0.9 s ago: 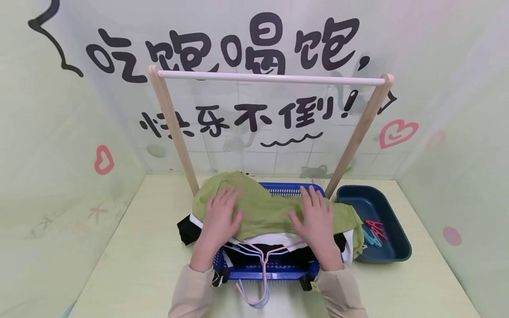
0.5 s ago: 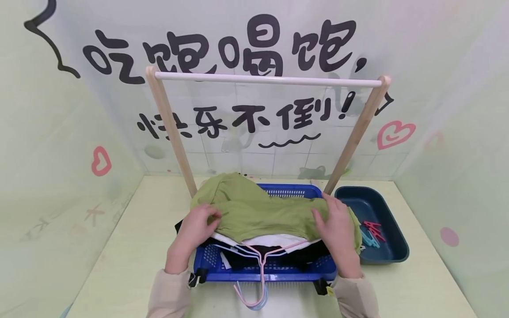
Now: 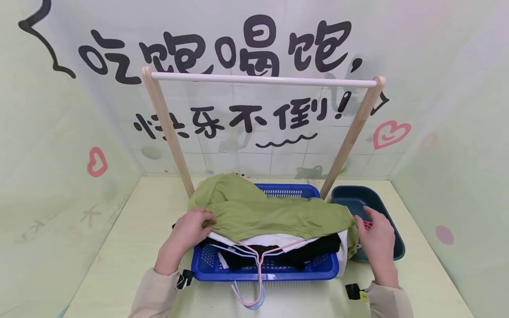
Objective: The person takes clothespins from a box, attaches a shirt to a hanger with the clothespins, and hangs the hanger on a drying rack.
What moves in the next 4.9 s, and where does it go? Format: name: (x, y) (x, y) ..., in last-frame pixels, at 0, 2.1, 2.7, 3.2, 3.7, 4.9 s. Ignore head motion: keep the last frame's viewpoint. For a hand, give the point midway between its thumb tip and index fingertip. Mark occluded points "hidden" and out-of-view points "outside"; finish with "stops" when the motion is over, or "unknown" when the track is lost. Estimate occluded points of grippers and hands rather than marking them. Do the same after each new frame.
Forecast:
green T-shirt: (266, 215) (266, 204) (269, 206) (270, 207) (269, 207) (255, 202)
pink hanger: (260, 256) (272, 211) (272, 193) (273, 190) (273, 189) (274, 183)
gray clothespin: hidden hidden hidden (389, 224) (381, 218) (268, 204)
left hand: (206, 226) (207, 211) (207, 211) (207, 210) (207, 209) (207, 206)
right hand: (352, 212) (346, 243) (364, 232) (380, 231) (371, 218) (260, 202)

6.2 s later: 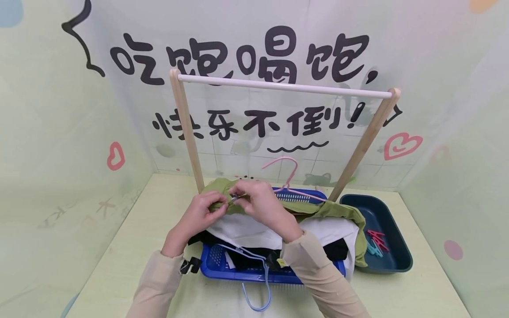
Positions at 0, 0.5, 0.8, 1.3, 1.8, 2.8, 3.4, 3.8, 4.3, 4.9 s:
right hand: (225, 197) (224, 195) (237, 200) (296, 211) (348, 222) (360, 236) (357, 238) (357, 239) (361, 237) (365, 233)

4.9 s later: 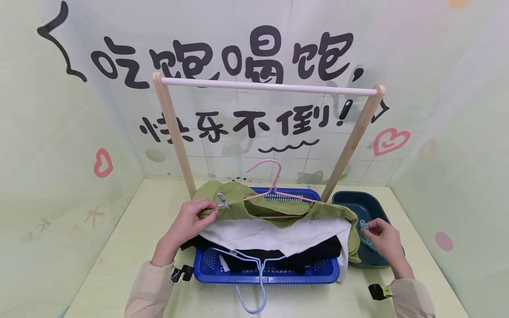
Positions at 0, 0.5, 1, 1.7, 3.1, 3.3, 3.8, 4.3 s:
green T-shirt: (274, 208) (274, 207) (274, 208) (273, 208) (281, 206) (290, 202) (303, 187) (303, 188)
pink hanger: (274, 189) (275, 189) (275, 189) (275, 190) (281, 179) (293, 158) (317, 119) (316, 122)
gray clothespin: (223, 201) (223, 201) (222, 202) (221, 203) (226, 187) (236, 167) (260, 126) (262, 126)
teal clothespin: (364, 227) (366, 218) (359, 206) (335, 202) (346, 194) (357, 184) (380, 160) (378, 160)
left hand: (210, 213) (211, 213) (211, 213) (210, 214) (214, 197) (223, 178) (245, 138) (248, 136)
right hand: (357, 230) (356, 213) (353, 204) (330, 200) (346, 201) (357, 191) (380, 168) (377, 168)

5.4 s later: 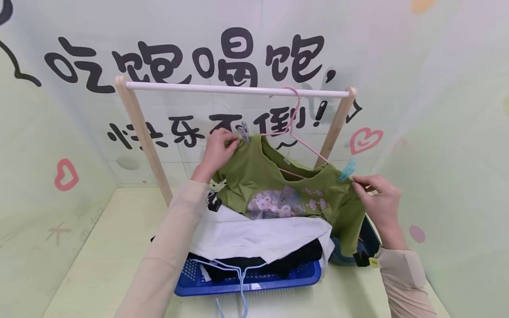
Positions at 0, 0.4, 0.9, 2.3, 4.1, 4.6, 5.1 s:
left hand: (232, 140) (233, 139) (234, 138) (183, 216) (181, 248) stops
right hand: (346, 180) (346, 179) (346, 181) (351, 217) unknown

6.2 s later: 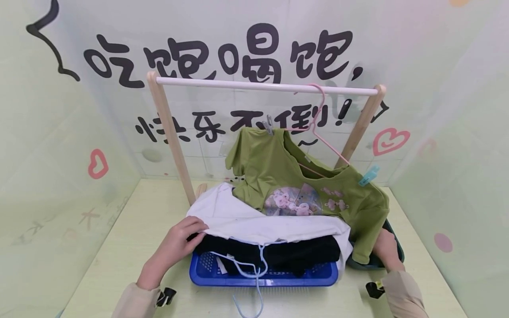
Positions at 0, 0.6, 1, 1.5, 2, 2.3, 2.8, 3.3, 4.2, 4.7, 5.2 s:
teal clothespin: hidden hidden (389, 224) (395, 225) (368, 220) (337, 215) (277, 221) (233, 212) (212, 209) stops
white shirt: (264, 227) (265, 221) (266, 220) (265, 219) (265, 219) (265, 219) (259, 219) (294, 220) (278, 220) (278, 220) (282, 219)
light blue hanger: (262, 247) (268, 217) (269, 210) (270, 207) (270, 206) (271, 205) (271, 204) (272, 200) (272, 206) stops
left hand: (201, 230) (201, 220) (201, 218) stops
right hand: (364, 236) (371, 229) (380, 223) (389, 220) (363, 215) (331, 212) (271, 218) (227, 210) (204, 208) (204, 209) (227, 219)

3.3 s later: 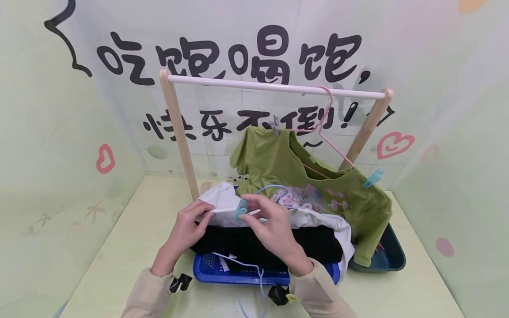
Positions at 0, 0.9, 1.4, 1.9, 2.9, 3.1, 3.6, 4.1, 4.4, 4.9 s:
teal clothespin: (240, 209) (219, 206) (218, 206) (219, 207) (219, 210) stops
white shirt: (298, 219) (283, 219) (282, 219) (286, 218) (272, 220) stops
right hand: (234, 208) (211, 205) (211, 206) (233, 217) (369, 239) (382, 241) (373, 241) (372, 245) stops

